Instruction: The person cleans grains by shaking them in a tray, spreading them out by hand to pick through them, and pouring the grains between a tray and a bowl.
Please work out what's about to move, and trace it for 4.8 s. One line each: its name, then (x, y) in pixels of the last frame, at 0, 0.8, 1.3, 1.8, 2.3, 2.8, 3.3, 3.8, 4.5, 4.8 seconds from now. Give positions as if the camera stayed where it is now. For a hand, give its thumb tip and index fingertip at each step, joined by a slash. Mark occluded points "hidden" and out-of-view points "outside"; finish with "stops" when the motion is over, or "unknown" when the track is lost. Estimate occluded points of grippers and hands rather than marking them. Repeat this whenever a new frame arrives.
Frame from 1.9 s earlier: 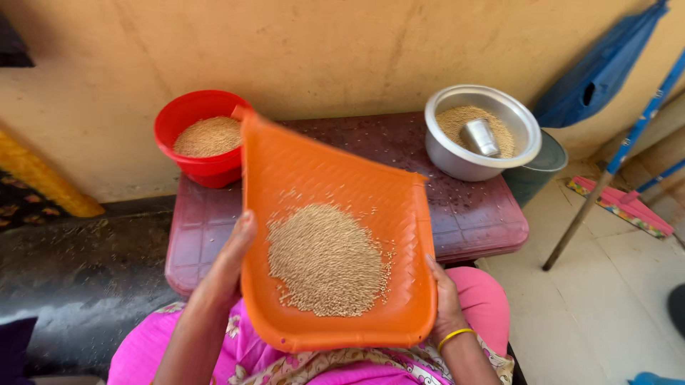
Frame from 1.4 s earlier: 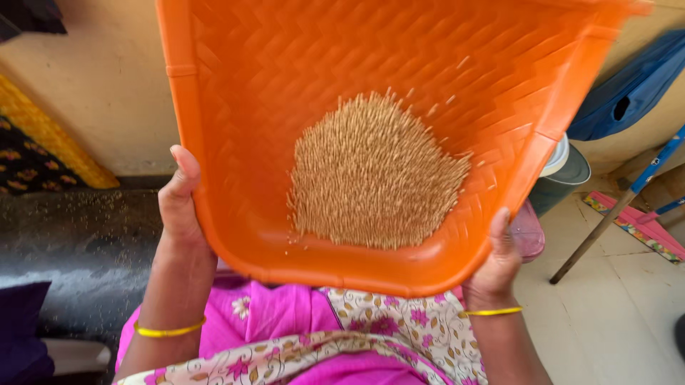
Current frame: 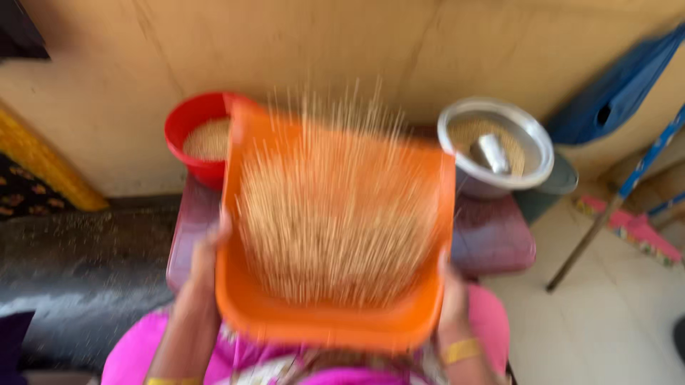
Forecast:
orange plastic winnowing tray: (336, 230) (346, 255) (333, 238) (324, 235) stops
left hand: (226, 224)/(248, 222) (270, 263)/(284, 277) (265, 247)/(259, 275) (258, 201)/(263, 196) (257, 215)/(260, 200) (250, 217)/(263, 202) (248, 220)/(264, 206) (246, 222)/(266, 208) (249, 223)/(267, 209) (250, 215)/(264, 202)
right hand: (449, 245)/(429, 229) (437, 239)/(419, 240) (415, 207)/(404, 210) (360, 190)/(361, 186) (282, 218)/(278, 217) (276, 218)/(276, 214) (375, 168)/(362, 163) (367, 180)/(352, 167) (378, 175)/(375, 168) (404, 189)/(411, 175)

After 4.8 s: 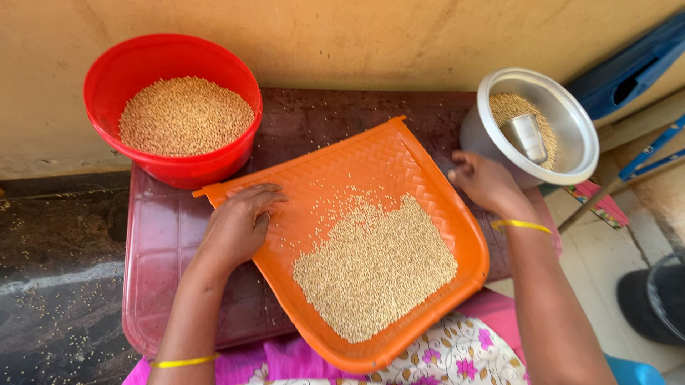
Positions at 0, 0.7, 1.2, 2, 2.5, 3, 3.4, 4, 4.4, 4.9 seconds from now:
left hand: (262, 214)/(280, 196) (301, 234)/(314, 204) (304, 238)/(321, 212) (302, 239)/(320, 215) (293, 237)/(316, 218) (296, 238)/(316, 217) (293, 232)/(312, 198) (290, 230)/(313, 205) (290, 229)/(314, 203) (282, 218)/(294, 199)
right hand: (452, 176)/(457, 156) (419, 189)/(415, 185) (409, 195)/(408, 193) (432, 211)/(417, 200) (369, 229)/(345, 218) (429, 164)/(414, 152) (359, 267)/(343, 266) (399, 165)/(389, 152) (419, 160)/(406, 150) (331, 253)/(316, 216)

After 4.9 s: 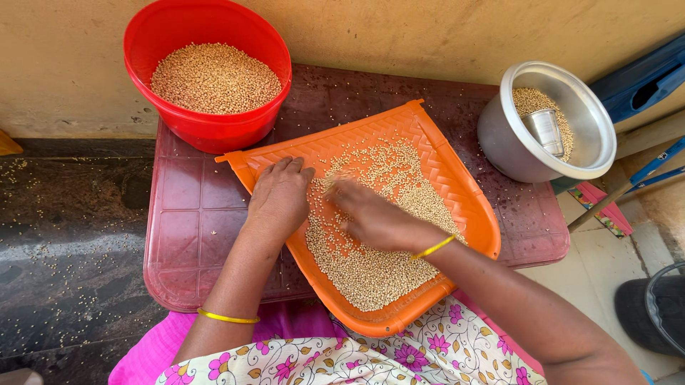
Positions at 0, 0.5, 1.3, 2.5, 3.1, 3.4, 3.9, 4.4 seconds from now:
left hand: (296, 192)/(308, 175) (293, 194)/(308, 175) (287, 189)/(308, 169) (287, 189)/(308, 171) (287, 189)/(310, 170) (287, 187)/(309, 169) (286, 183)/(309, 168) (432, 267)/(427, 242)
right hand: (341, 229)/(329, 193) (392, 168)/(388, 146) (375, 294)/(361, 299) (359, 269)/(339, 269) (388, 160)/(382, 145) (426, 155)/(418, 139) (459, 182)/(459, 166) (451, 185)/(443, 175)

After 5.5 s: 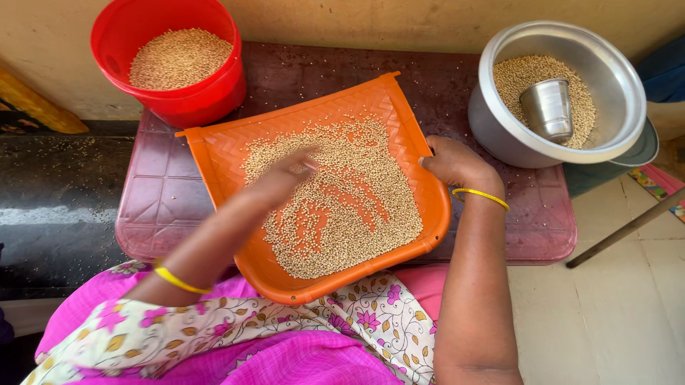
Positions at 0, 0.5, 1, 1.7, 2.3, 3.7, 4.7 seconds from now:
left hand: (312, 173)/(317, 150) (388, 174)/(389, 159) (269, 132)/(256, 111) (407, 208)/(407, 170) (288, 155)/(270, 134) (249, 167)/(260, 159) (325, 258)/(343, 248)
right hand: (422, 163)/(420, 151) (421, 165)/(420, 153) (423, 162)/(420, 150) (422, 162)/(420, 150) (422, 161)/(420, 150) (417, 146)/(407, 131) (407, 153)/(392, 142)

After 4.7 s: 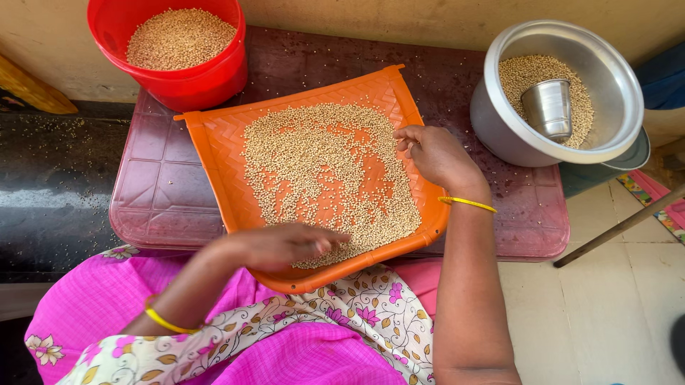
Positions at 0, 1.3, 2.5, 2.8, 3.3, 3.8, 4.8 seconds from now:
left hand: (329, 247)/(346, 239) (350, 172)/(363, 162) (282, 105)/(300, 114) (258, 144)/(259, 125) (258, 168)/(278, 133) (259, 171)/(278, 137) (257, 166)/(275, 137)
right hand: (413, 146)/(398, 135) (418, 144)/(403, 135) (419, 140)/(404, 133) (417, 141)/(405, 135) (400, 208)/(393, 212) (403, 130)/(384, 127) (315, 153)/(316, 149)

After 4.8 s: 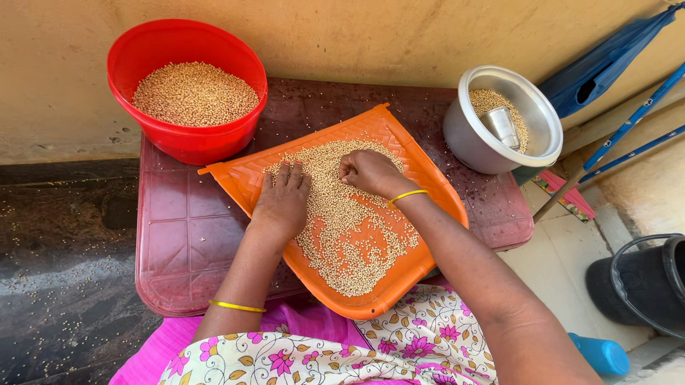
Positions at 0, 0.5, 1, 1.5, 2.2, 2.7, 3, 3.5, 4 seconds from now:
right hand: (347, 182)/(347, 179) (358, 173)/(356, 172) (363, 172)/(361, 173) (351, 176)/(350, 174) (391, 135)/(392, 130) (410, 228)/(396, 233) (382, 285)/(362, 298) (439, 186)/(418, 175) (396, 237)/(378, 239)

